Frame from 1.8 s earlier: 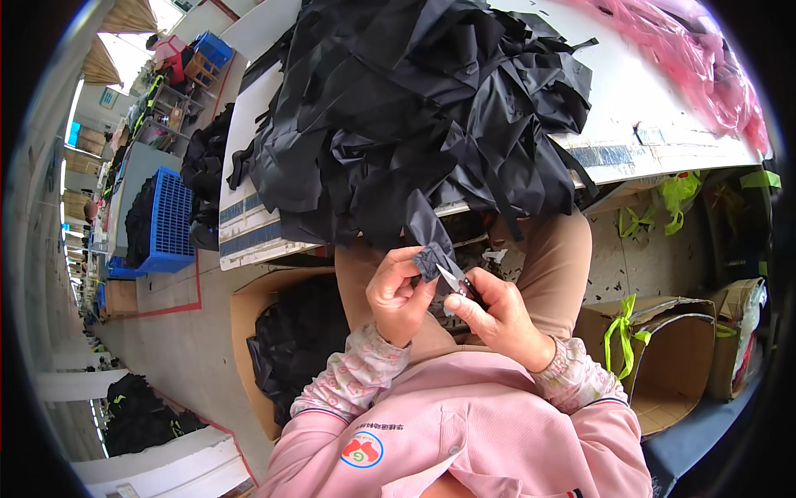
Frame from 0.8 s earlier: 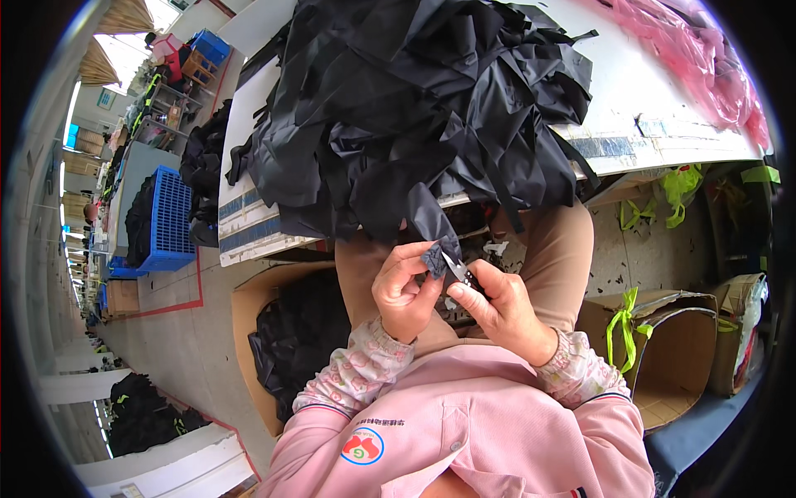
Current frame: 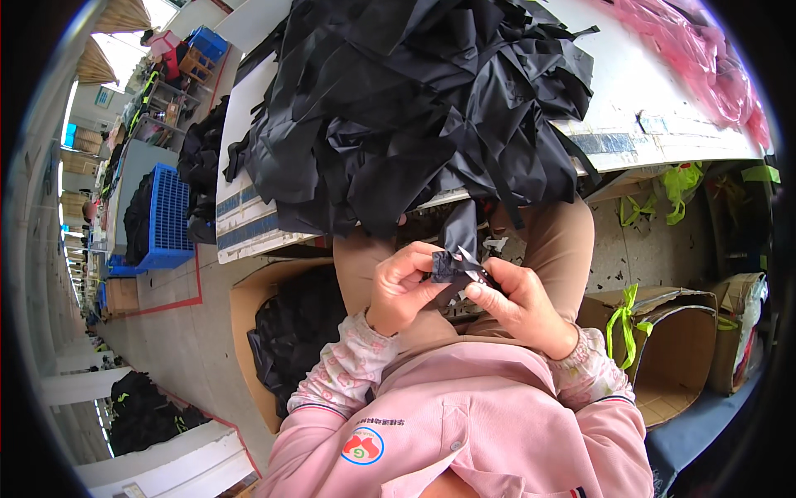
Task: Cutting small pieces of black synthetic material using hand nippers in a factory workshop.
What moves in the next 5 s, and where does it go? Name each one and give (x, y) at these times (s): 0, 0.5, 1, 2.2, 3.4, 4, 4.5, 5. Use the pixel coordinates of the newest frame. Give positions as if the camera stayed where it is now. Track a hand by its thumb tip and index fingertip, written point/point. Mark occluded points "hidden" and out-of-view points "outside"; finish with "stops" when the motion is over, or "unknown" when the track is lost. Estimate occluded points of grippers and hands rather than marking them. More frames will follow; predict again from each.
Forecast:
metal hand nippers: (479, 271) (482, 286) (477, 290) (478, 322) (479, 280) (476, 285) (474, 285) (482, 271)
black fabric piece: (455, 249) (459, 277) (460, 292) (451, 340) (464, 263) (465, 264) (461, 274) (436, 292)
left hand: (446, 280)/(449, 267) (447, 297)/(455, 284) (452, 309)/(460, 296) (436, 339)/(445, 339) (450, 285)/(454, 276) (453, 287)/(455, 277) (450, 290)/(453, 280) (421, 289)/(419, 279)
right hand: (469, 292)/(485, 296) (476, 308)/(503, 298) (475, 311)/(500, 300) (480, 345)/(488, 323) (471, 302)/(494, 283) (469, 303)/(494, 289) (471, 303)/(497, 292) (477, 291)/(504, 281)

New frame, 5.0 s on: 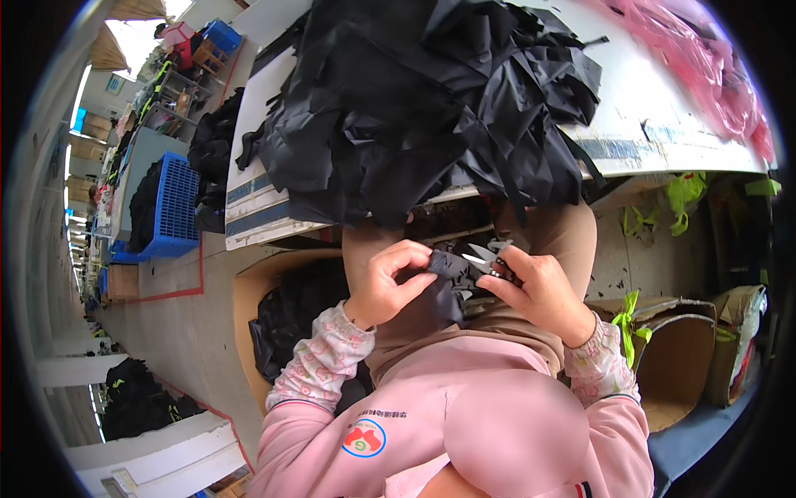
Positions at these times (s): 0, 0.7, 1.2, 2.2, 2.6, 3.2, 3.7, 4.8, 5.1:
metal hand nippers: (491, 264) (481, 267) (516, 265) (531, 286) (543, 238) (504, 222) (559, 202) hidden hidden
black fabric piece: hidden hidden (410, 143) (457, 249) (447, 239) (454, 249) (487, 232) (482, 246) (476, 251)
left hand: (431, 280)/(430, 270) (394, 146)/(385, 124) (461, 168)/(453, 158) (432, 217)/(432, 201) (373, 192)/(400, 190) (439, 243)/(457, 234) (438, 234)/(457, 224) (463, 246)/(443, 193) (468, 261)/(479, 230)
right hand: (486, 283)/(511, 275) (475, 271)/(480, 261) (505, 263)/(502, 263) (509, 297)/(502, 291) (519, 250)/(515, 245) (483, 230)/(489, 235) (541, 198)/(537, 224) (501, 252)/(507, 222) (491, 250)/(502, 237)

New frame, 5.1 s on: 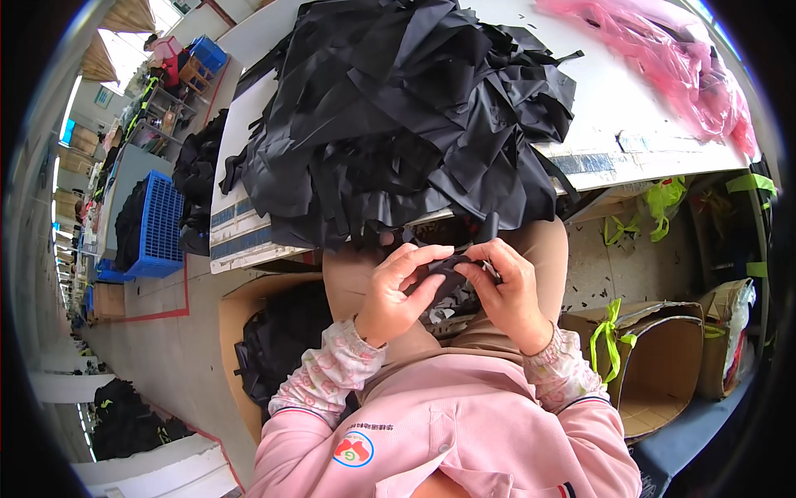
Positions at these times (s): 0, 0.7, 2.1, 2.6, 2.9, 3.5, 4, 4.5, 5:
metal hand nippers: hidden (489, 273) (470, 270) (449, 284) (447, 283) (455, 284) (466, 281) (467, 298) (472, 301)
black fabric piece: (448, 271) (440, 287) (434, 252) (437, 252) (439, 254) (442, 257) (445, 275) (446, 297) (448, 314)
left hand: (440, 281)/(450, 251) (434, 268)/(440, 266) (431, 279)/(430, 273) (431, 283)/(431, 276) (434, 284)/(433, 278) (439, 291)/(437, 281) (435, 294)/(439, 282) (434, 312)/(438, 303) (434, 321)/(435, 314)
right hand: (462, 269)/(472, 257) (458, 286)/(470, 279) (458, 294)/(462, 295) (438, 304)/(454, 302) (437, 303)/(455, 300) (443, 300)/(463, 303) (455, 300)/(473, 305) (459, 320)/(484, 303) (467, 323)/(487, 312)

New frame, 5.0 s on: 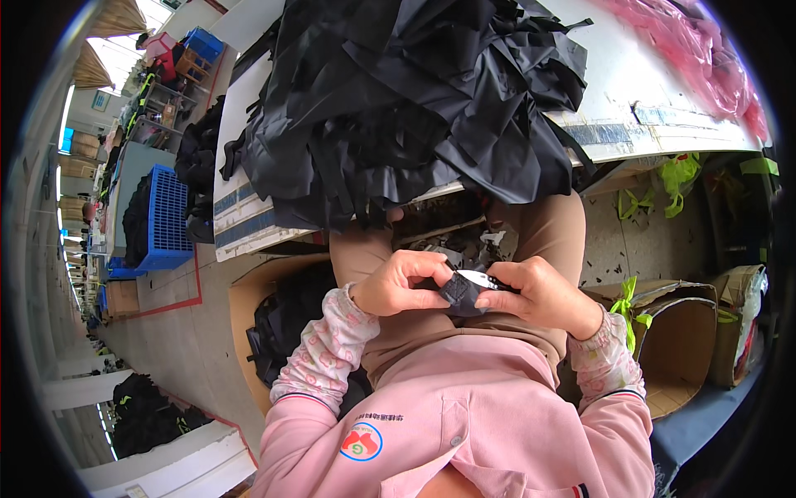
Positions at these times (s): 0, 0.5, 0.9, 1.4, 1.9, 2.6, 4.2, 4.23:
metal hand nippers: (486, 281) (486, 296) (486, 304) (478, 311) (482, 298) (480, 271) stops
black fabric piece: (461, 295) (451, 319) (452, 325) (451, 334) (452, 332) (463, 258) stops
left hand: (446, 302)/(447, 295) (432, 313)/(437, 309) (432, 319)/(440, 317) (433, 330)/(435, 328) (439, 329)/(445, 326) (455, 276)/(462, 265) stops
right hand: (481, 305)/(503, 293) (486, 323)/(506, 303) (485, 328)/(497, 305) (481, 334)/(492, 310) (484, 330)/(501, 306) (472, 297)/(495, 280) (474, 290)/(502, 280) (474, 290)/(502, 280)

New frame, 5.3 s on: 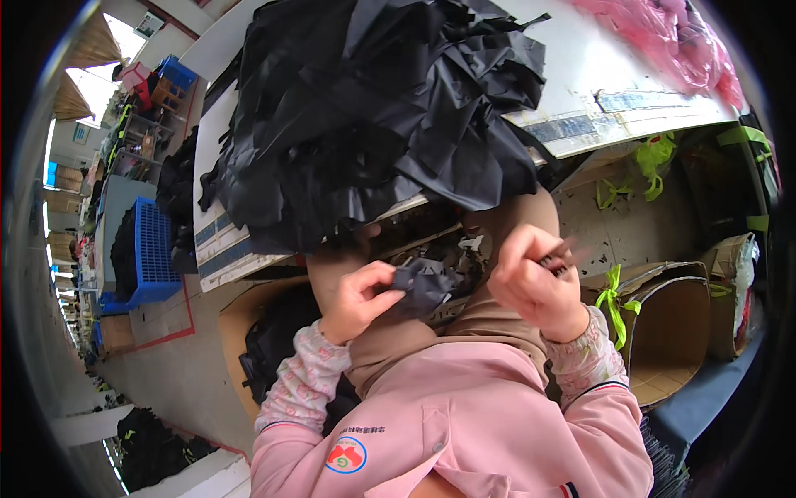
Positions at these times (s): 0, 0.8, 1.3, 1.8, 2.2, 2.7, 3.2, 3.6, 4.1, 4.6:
metal hand nippers: (555, 260) (638, 281) (707, 302) (487, 172) (430, 132) (470, 310) (447, 255) (499, 199) (511, 200) (507, 218)
black fabric piece: hidden hidden (348, 44) (310, 49) (355, 146) (392, 238) (373, 246) (425, 224) (431, 217) (428, 225)
left hand: (394, 299)/(399, 288) (338, 216)/(339, 204) (340, 70)/(306, 58) (270, 96)/(272, 100) (306, 170)/(301, 161) (347, 229)/(369, 213) (435, 288)/(434, 260) (408, 265)/(389, 228) (391, 249)/(395, 235) (398, 255)/(405, 227)
right hand: (527, 272)/(511, 279) outside (635, 348)/(646, 363) (463, 168)/(461, 152) (412, 142)/(408, 129) (463, 314)/(448, 305) (422, 256)/(421, 236) (469, 202)/(466, 208) (491, 204)/(483, 190) (479, 230)/(476, 206)

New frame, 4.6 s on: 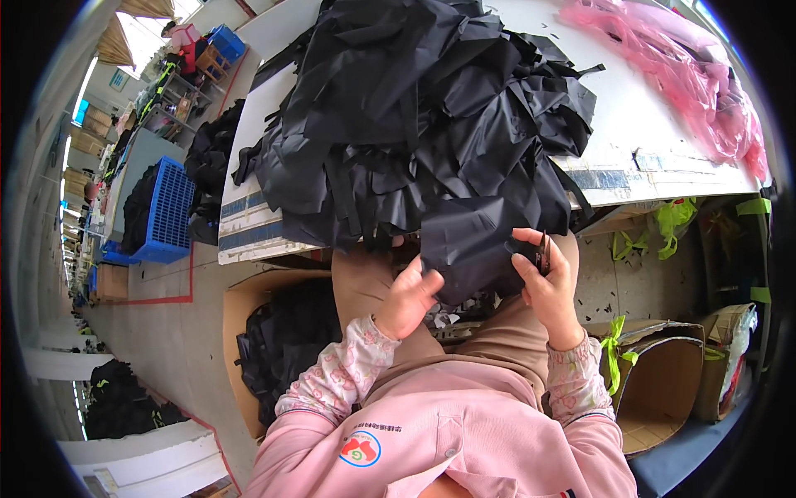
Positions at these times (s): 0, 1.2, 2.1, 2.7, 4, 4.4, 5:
metal hand nippers: (544, 254) hidden (512, 266) (488, 269) (471, 283) (483, 295) (479, 302)
black fabric piece: (470, 247) (448, 284) (472, 306) (451, 271) (458, 272) (460, 289) hidden
left hand: (437, 269)/(446, 244) (445, 277)/(444, 267) (456, 303)/(459, 291) (440, 277)/(439, 262) (452, 294)/(454, 284) (449, 301)/(455, 290) unknown
right hand: (516, 260)/(518, 238) (477, 277)/(481, 265) (473, 281)/(476, 271) (477, 288)/(485, 280) (459, 297)/(477, 303) (473, 315)/(492, 312) (475, 322)/(495, 309)

